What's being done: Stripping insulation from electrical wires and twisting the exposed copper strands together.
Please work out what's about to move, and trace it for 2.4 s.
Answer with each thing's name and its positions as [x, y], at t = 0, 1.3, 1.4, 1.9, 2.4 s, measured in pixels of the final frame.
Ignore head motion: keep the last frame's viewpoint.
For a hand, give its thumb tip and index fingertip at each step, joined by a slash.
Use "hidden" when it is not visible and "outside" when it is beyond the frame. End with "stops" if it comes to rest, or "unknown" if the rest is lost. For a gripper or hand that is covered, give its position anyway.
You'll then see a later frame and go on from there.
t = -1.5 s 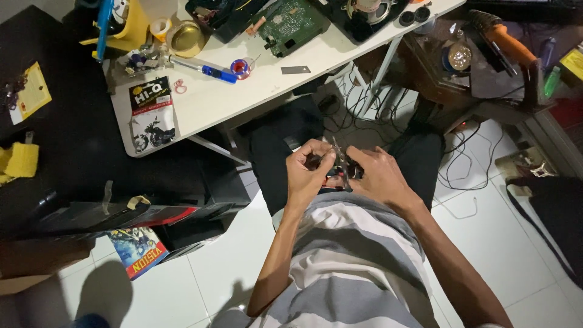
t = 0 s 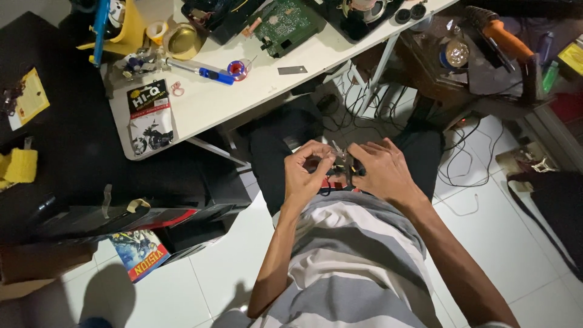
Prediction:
small dark electronic component with wires: [343, 166] [336, 159] [334, 159] [321, 154] [313, 148]
left hand: [332, 156]/[333, 159] [326, 154]/[327, 156] [325, 152]/[325, 154] [309, 145]/[309, 143] [293, 141]/[295, 139]
right hand: [352, 179]/[351, 157] [348, 169]/[346, 156] [345, 169]/[344, 154] [335, 165]/[324, 138] [337, 158]/[317, 128]

